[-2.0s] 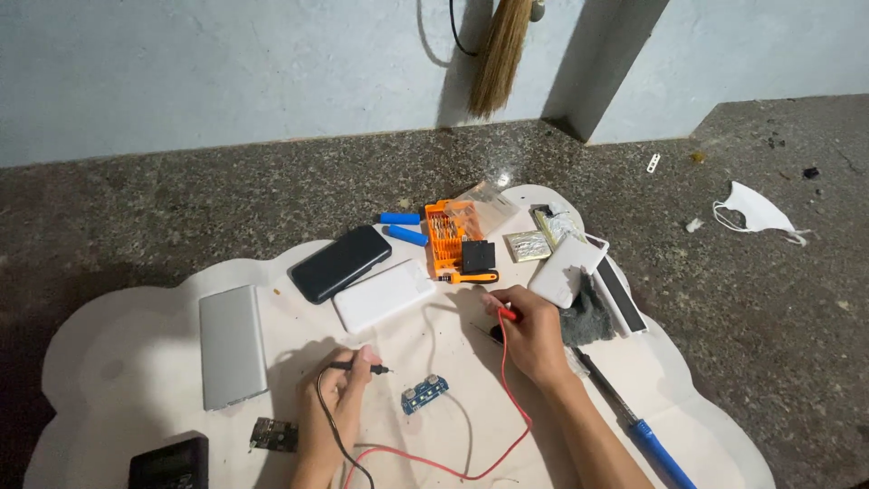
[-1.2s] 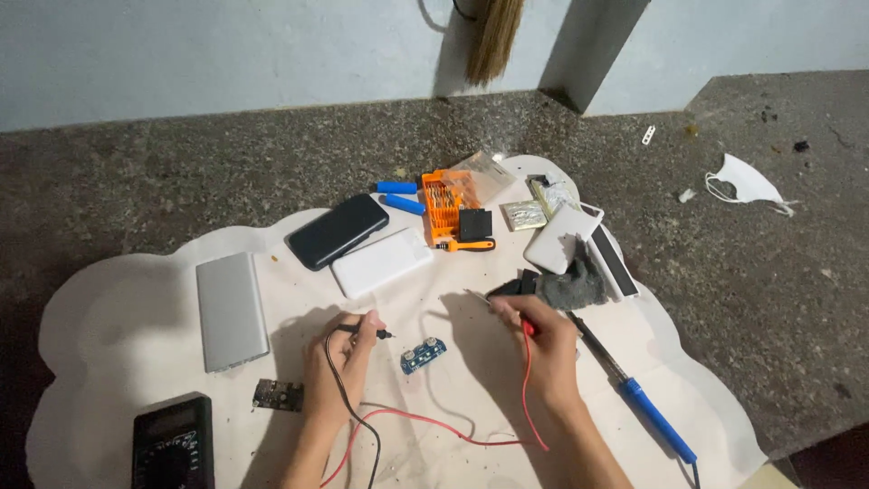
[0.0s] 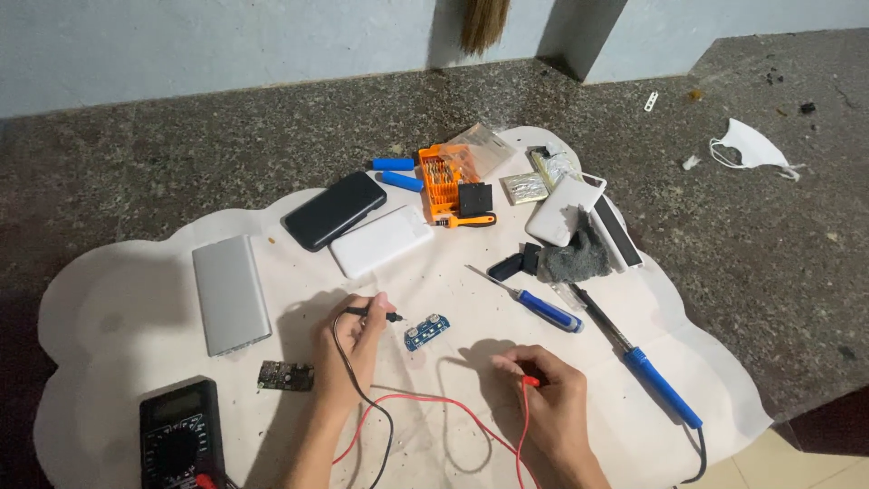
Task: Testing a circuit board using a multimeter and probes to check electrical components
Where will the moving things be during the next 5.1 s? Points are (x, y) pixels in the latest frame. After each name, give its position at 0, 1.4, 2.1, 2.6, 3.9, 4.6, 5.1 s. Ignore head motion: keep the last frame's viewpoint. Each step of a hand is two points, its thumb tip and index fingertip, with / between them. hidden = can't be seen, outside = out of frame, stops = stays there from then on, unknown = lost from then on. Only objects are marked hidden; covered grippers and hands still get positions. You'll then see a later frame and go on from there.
black multimeter probe: (373, 314) (373, 320) (359, 333) (329, 334) (346, 339) stops
red multimeter probe: (523, 378) (516, 379) (438, 315) (501, 281) (463, 297) (462, 294) (455, 299)
left hand: (379, 300)/(391, 321) (380, 299)/(389, 328) (390, 307)/(387, 331) (364, 305)/(375, 319) (397, 307)/(403, 315) stops
right hand: (496, 358)/(497, 368) (505, 375)/(498, 367) (451, 323)/(411, 302) (453, 268)/(456, 291) (407, 297)/(419, 319) (412, 285)/(414, 323) (398, 300)/(410, 331)

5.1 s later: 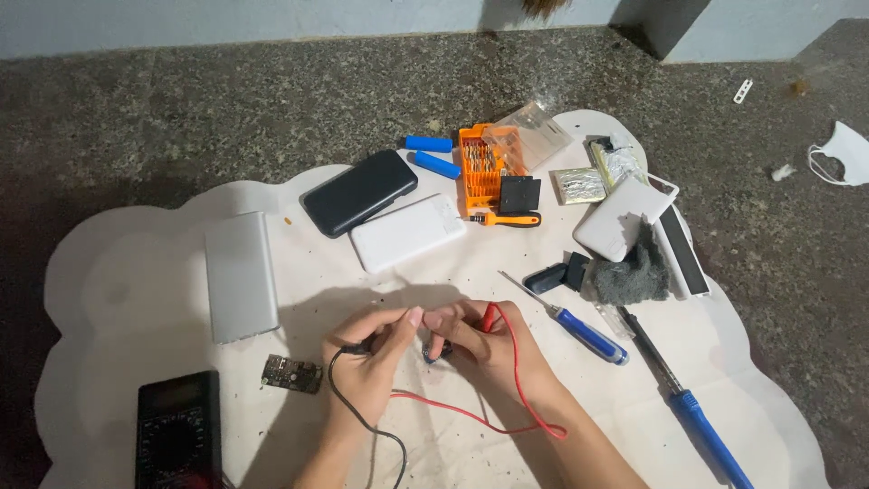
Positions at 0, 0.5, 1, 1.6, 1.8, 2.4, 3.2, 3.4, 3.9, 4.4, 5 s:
red multimeter probe: (487, 321) (487, 320) (484, 324) (479, 323) (488, 321) (496, 318) (493, 327) (488, 308) (462, 376) (503, 314) (478, 321)
left hand: (414, 313)/(420, 324) (413, 313)/(422, 320) (414, 313)/(411, 337) (416, 312)/(419, 336) (405, 305)/(421, 310) (430, 352)/(438, 340) (416, 324)/(417, 325) (417, 327)/(420, 328) (421, 340)/(423, 337) (431, 351)/(439, 336) (407, 312)/(412, 316)
right hand: (421, 314)/(432, 352) (427, 320)/(436, 349) (423, 325)/(428, 351) (418, 325)/(413, 339) (426, 327)/(427, 344) (446, 357)/(443, 360) (448, 331)/(431, 340) (435, 324)/(421, 347) (431, 354)/(443, 364) (441, 332)/(446, 350) (438, 314)/(433, 344)

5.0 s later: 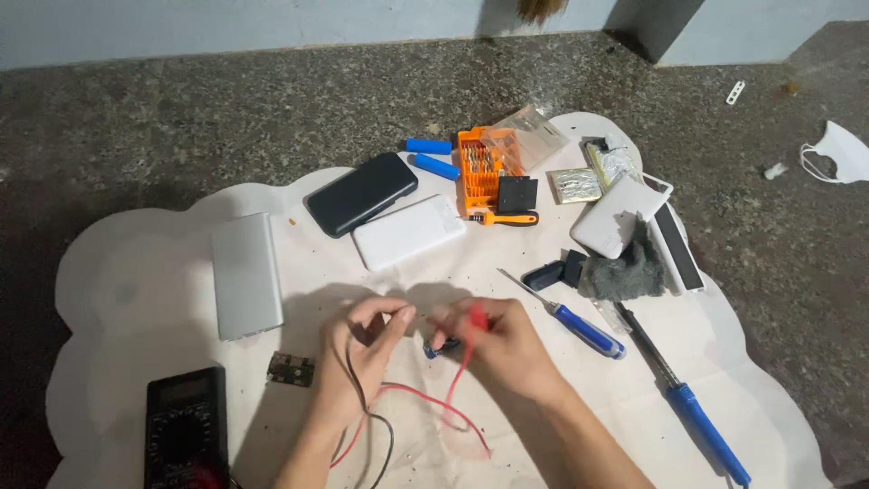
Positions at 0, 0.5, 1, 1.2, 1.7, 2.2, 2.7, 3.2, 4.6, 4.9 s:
black multimeter probe: (364, 333) (380, 350) (362, 338) (377, 355) (373, 334) (382, 357) (373, 331) (381, 354) (382, 357) (389, 347)
red multimeter probe: (477, 319) (498, 304) (480, 318) (496, 312) (455, 377) (482, 324) (454, 371) (481, 329) stops
left hand: (407, 312)/(412, 316) (422, 326)/(427, 325) (410, 322)/(417, 300) (431, 339)/(434, 329) (419, 333)/(420, 348) (429, 333)/(432, 327) (422, 333)/(427, 346) (431, 335)/(431, 330) (433, 335)/(433, 326) (434, 332)/(434, 333)
right hand: (438, 313)/(433, 343) (432, 331)/(435, 337) (436, 330)/(435, 346) (435, 333)/(442, 352) (422, 356)/(425, 344) (443, 328)/(444, 349) (431, 358)/(423, 338) (441, 332)/(445, 352) (447, 331)/(444, 334) (446, 347)/(447, 337)

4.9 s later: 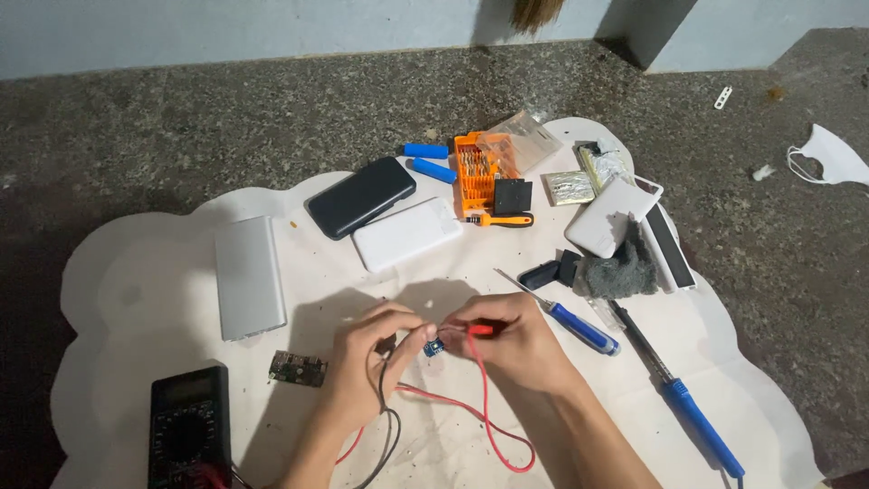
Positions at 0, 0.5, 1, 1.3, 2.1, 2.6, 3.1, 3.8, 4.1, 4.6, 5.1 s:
black multimeter probe: (387, 345) (367, 328) (384, 324) (384, 318) (405, 313) (385, 332) (390, 340) (392, 354) stops
red multimeter probe: (478, 329) (474, 328) (491, 305) (516, 284) (510, 328) (504, 330) (506, 332) (500, 325) stops
small blue circuit board: (434, 348) (434, 348) (434, 348) (434, 348) (448, 366) stops
left hand: (430, 331)/(431, 332) (414, 315)/(423, 342) (367, 293)/(411, 300) (387, 290)/(403, 316) (418, 311)/(422, 312) (393, 324)/(400, 327) (402, 335)/(406, 336) (402, 351)/(406, 354) (399, 344)/(404, 348) stops
right hand: (443, 345)/(443, 335) (450, 332)/(450, 323) (483, 315)/(479, 317) (478, 300)/(480, 279) (472, 327)/(468, 325) (478, 324)/(471, 326) (478, 323)/(472, 330) (476, 322)/(473, 332) (474, 321)/(471, 332) (477, 322)/(475, 333) (481, 322)/(477, 335)

